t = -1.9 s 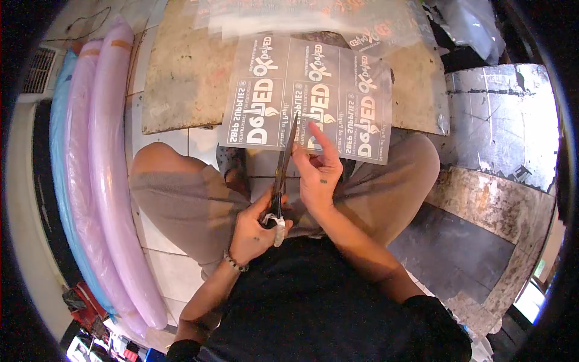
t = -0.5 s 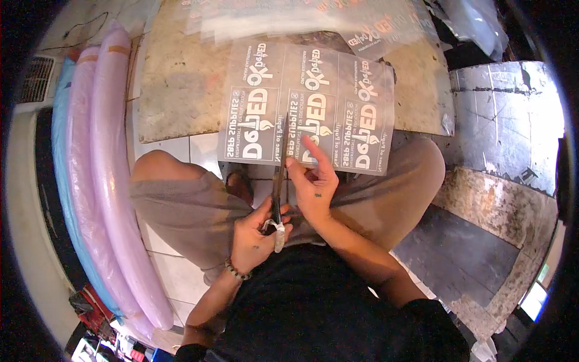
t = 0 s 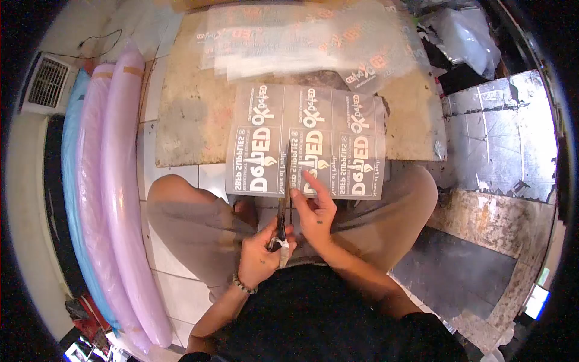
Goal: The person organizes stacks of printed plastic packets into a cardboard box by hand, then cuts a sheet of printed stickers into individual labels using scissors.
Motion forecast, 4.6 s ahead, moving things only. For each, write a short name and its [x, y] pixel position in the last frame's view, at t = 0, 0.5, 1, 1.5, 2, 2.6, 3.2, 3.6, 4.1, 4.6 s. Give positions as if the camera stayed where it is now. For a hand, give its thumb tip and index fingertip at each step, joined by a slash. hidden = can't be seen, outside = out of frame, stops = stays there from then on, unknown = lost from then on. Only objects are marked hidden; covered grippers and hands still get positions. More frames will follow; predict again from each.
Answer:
black scissors with white-wrapped handle: [283, 213] [282, 209] [283, 192] [283, 183] [280, 169] [281, 154] [277, 112] [311, 188] [283, 225] [310, 210]
translucent printed sticker sheet: [307, 140] [310, 140] [309, 141] [311, 139] [309, 142] [312, 140] [344, 140] [364, 142] [355, 127] [341, 134]
left hand: [293, 244]/[285, 218] [295, 242]/[287, 217] [301, 225]/[295, 211] [300, 216]/[293, 197] [293, 216]/[281, 188] [300, 190]/[293, 169] [290, 152]/[286, 134] [305, 234]/[305, 196] [288, 270]/[277, 228] [312, 251]/[302, 218]
right hand: [297, 193]/[303, 175] [300, 191]/[305, 175] [301, 195]/[303, 178] [304, 196]/[304, 180] [305, 197]/[306, 180] [305, 199]/[307, 180] [310, 196]/[320, 174] [363, 183]/[371, 169] [348, 168]/[353, 154] [336, 176]/[341, 163]

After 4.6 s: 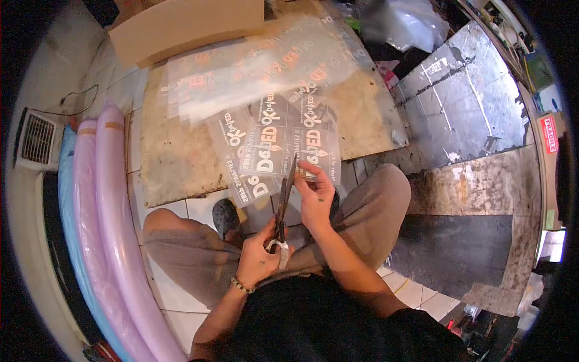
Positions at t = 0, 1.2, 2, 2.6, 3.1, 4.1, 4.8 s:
black scissors with white-wrapped handle: [282, 213] [281, 211] [283, 207] [279, 204] [279, 195] [284, 174] [289, 157]
translucent printed sticker sheet: [294, 138] [293, 141] [293, 147] [296, 144] [286, 143] [296, 136] [306, 139]
left hand: [291, 250]/[277, 222] [291, 243]/[281, 214] [294, 237]/[284, 207] [289, 236]/[277, 206] [290, 229]/[277, 200] [297, 209]/[287, 187] [302, 184]/[297, 165]
right hand: [297, 175]/[300, 164] [293, 183]/[297, 173] [293, 190]/[296, 179] [332, 168]/[341, 154] [308, 150]/[310, 122] [312, 153]/[316, 124] [318, 158]/[320, 126]

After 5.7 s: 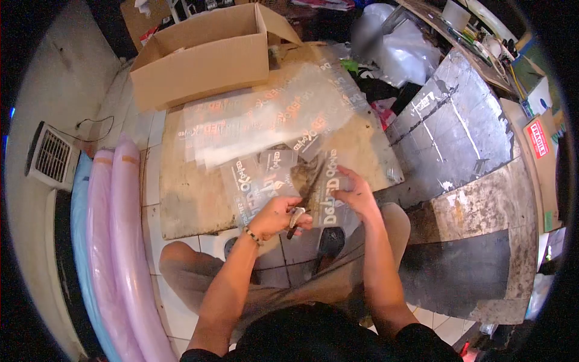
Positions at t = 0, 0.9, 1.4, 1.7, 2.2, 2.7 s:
black scissors with white-wrapped handle: [304, 197] [176, 184] [182, 191] stops
translucent printed sticker sheet: [333, 188] [297, 183] [275, 191] [254, 197] [243, 207] [269, 224]
translucent printed sticker label: [244, 192] [244, 192] [244, 192] [231, 199] [236, 211] hidden
translucent printed sticker label: [273, 181] [273, 181] [273, 181] [239, 202] [234, 210] hidden
left hand: [310, 219]/[311, 207] [177, 207]/[172, 200] [196, 212]/[186, 210] [246, 228]/[227, 217] [241, 238]/[220, 225] [255, 250]/[246, 231]
right hand: [334, 195]/[337, 169] [304, 187]/[312, 151] [278, 201]/[286, 175] [264, 205]/[265, 182] [259, 213]/[259, 193] [279, 227]/[294, 209]

